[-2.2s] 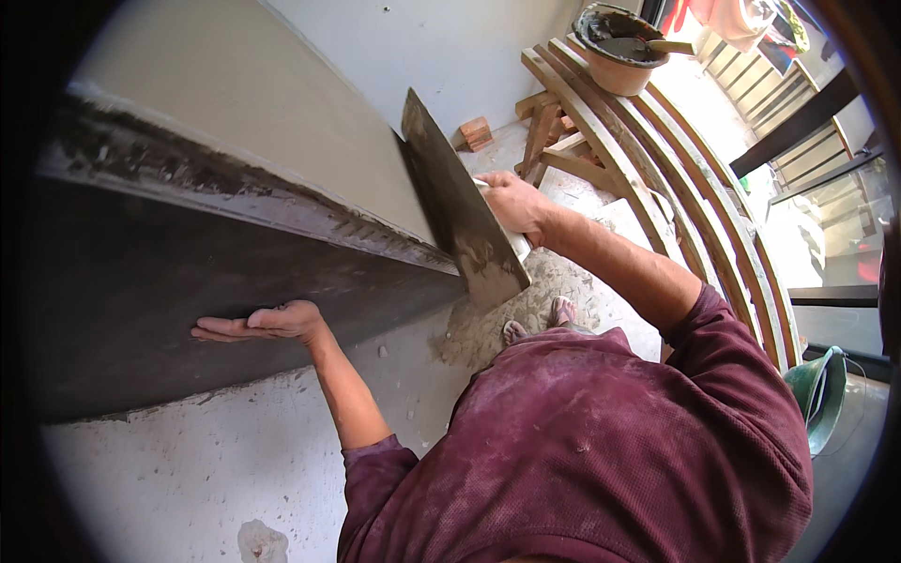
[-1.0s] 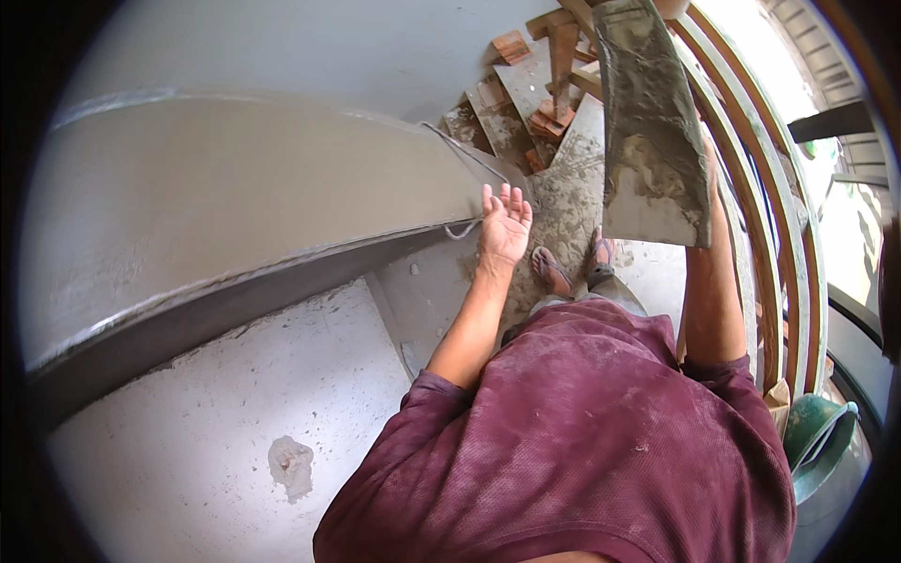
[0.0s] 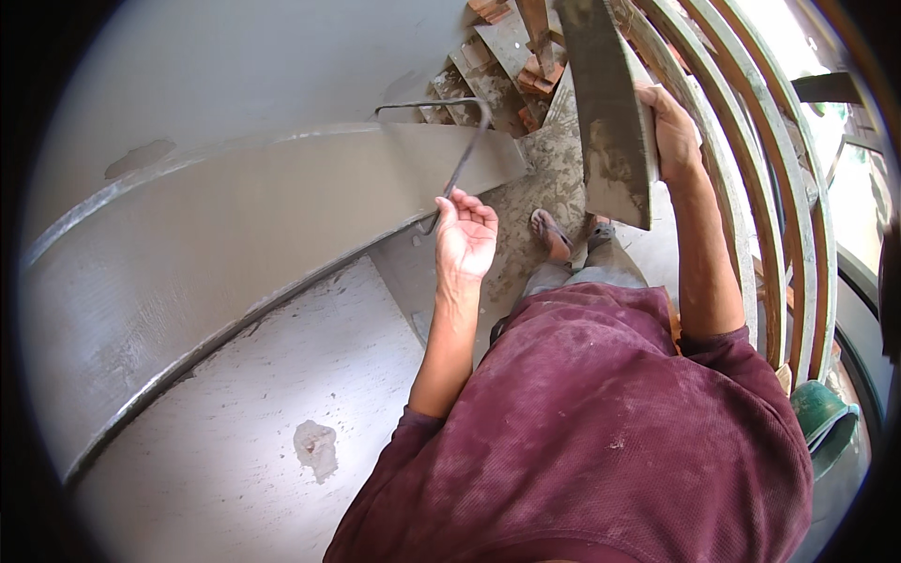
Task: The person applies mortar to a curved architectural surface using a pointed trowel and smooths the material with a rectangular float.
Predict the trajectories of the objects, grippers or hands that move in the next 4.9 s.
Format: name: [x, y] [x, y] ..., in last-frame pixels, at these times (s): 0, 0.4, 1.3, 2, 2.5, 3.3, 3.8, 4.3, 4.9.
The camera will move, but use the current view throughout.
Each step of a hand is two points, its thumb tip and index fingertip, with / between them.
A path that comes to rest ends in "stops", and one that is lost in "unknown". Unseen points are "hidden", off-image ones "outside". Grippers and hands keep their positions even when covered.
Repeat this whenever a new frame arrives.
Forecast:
rectangular metal plastering float: [610, 106] [473, 158] [460, 168] [456, 178] [432, 160] [429, 173] [427, 170] [454, 163] [460, 172]
left hand: [436, 198]/[453, 187] [400, 219]/[400, 206] [395, 244]/[384, 212] [392, 244]/[385, 213] [389, 248]/[380, 213] [384, 235]/[380, 210] [382, 249]/[382, 212] [397, 265]/[377, 215] [373, 255]/[381, 217]
right hand: [637, 86]/[617, 85] [496, 150]/[493, 156] [470, 155]/[475, 156] [467, 164]/[464, 166] [450, 149]/[456, 156] [448, 168]/[451, 167] [441, 161]/[445, 163] [468, 154]/[472, 156] [468, 160]/[471, 175]

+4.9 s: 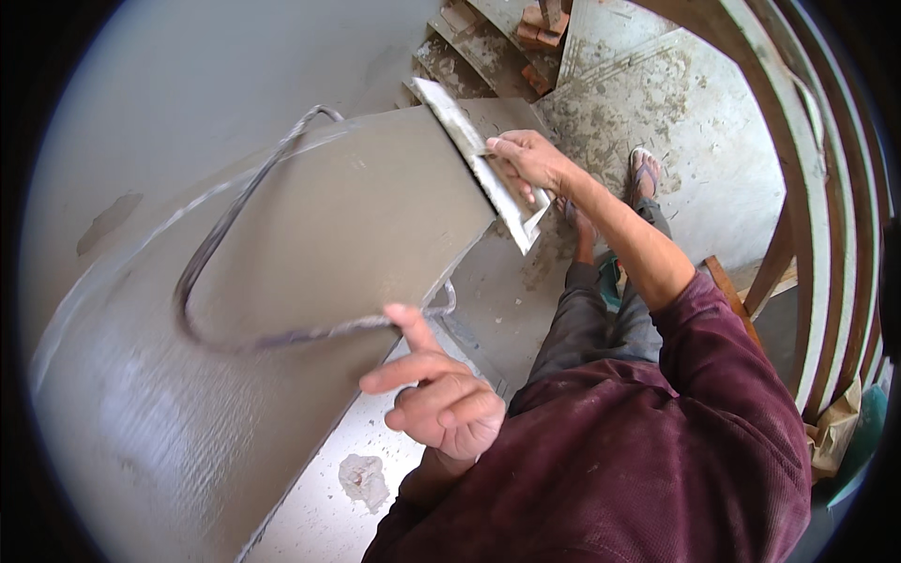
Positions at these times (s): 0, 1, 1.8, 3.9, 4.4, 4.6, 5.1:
rectangular metal plastering float: [483, 162] [477, 177] [464, 166] [467, 162] [439, 180] [482, 150] [543, 128]
left hand: [383, 368]/[380, 304] [409, 380]/[395, 286] [413, 394]/[387, 310] [408, 367]/[389, 295] [382, 345]/[391, 327] [354, 348]/[369, 374] [355, 390]/[354, 377]
right hand: [491, 143]/[499, 164] [491, 155]/[486, 158] [493, 165]/[492, 170] [510, 154]/[501, 163] [477, 189]/[482, 189] [504, 153]/[504, 158] [553, 114]/[553, 122]

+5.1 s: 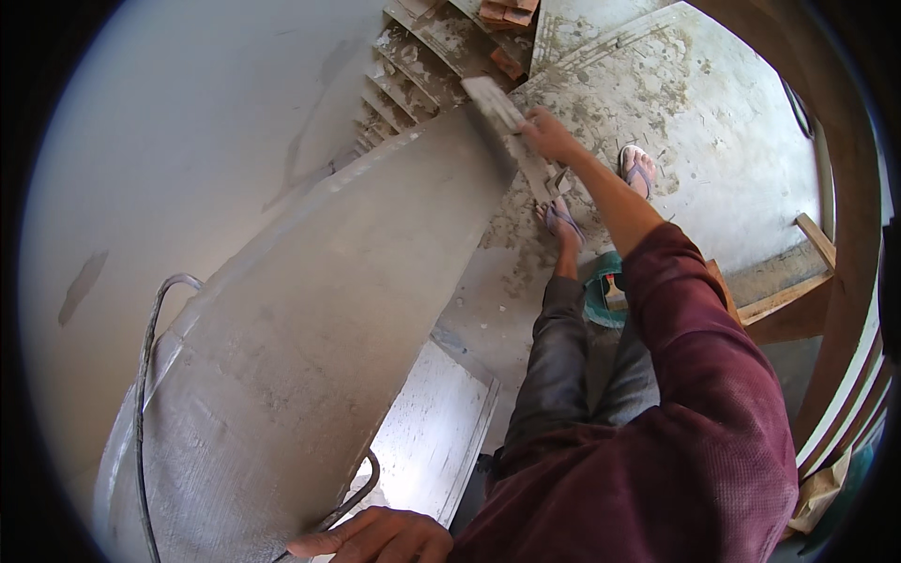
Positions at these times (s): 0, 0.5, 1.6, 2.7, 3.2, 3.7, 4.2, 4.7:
rectangular metal plastering float: [512, 138] [515, 141] [507, 170] [402, 302] [469, 191] [367, 306] hidden hidden
left hand: [305, 549]/outside outside [308, 536]/outside [303, 488]/[311, 561] [317, 517]/[297, 536] [337, 549]/[301, 506] [477, 302]/[476, 269] [484, 264]/[458, 230]
right hand: [523, 121]/[525, 129] [521, 109]/[520, 130] [499, 141]/[505, 157] [431, 284]/[443, 291] [468, 169]/[477, 184] [376, 268]/[361, 290] unknown

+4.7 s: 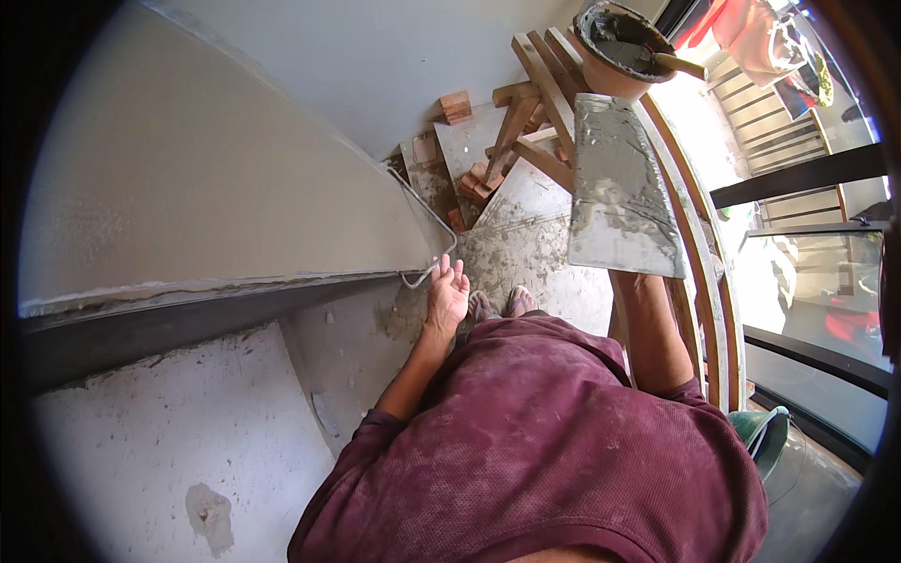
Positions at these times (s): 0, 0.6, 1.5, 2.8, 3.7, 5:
rectangular metal plastering float: [619, 187] [555, 122] [611, 58] [584, 30] [595, 49] [616, 50]
pointed trowel with wooden handle: [645, 58] [645, 58] [658, 51] [679, 74] [667, 56] [653, 65]
left hand: [448, 268]/[437, 255] [520, 171]/[565, 176] [605, 68]/[620, 76] [575, 37]/[587, 41] [579, 45]/[595, 52] [602, 40]/[618, 49]
right hand: [626, 194]/[602, 184] [582, 118]/[548, 113] [703, 100]/[704, 89] [719, 132]/[716, 134] [697, 116]/[701, 94] [675, 96]/[673, 77]

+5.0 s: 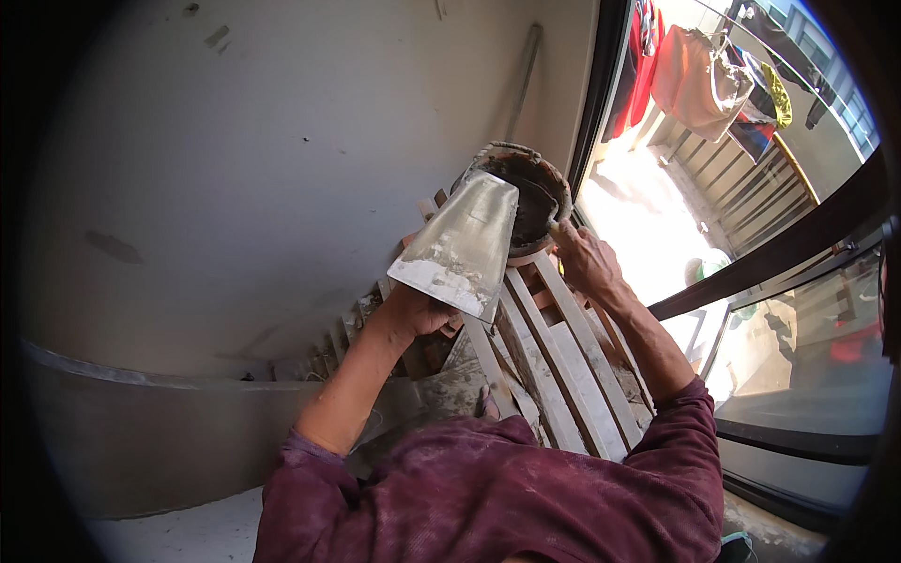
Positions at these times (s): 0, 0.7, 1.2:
rectangular metal plastering float: [460, 245] [428, 249] [422, 229]
pointed trowel with wooden handle: [539, 214] [550, 182] [545, 254]
left hand: [440, 241]/[464, 241] [396, 270]/[423, 249] [411, 243]/[435, 241]
right hand: [564, 250]/[561, 224] [579, 239]/[579, 227] [604, 294]/[595, 296]

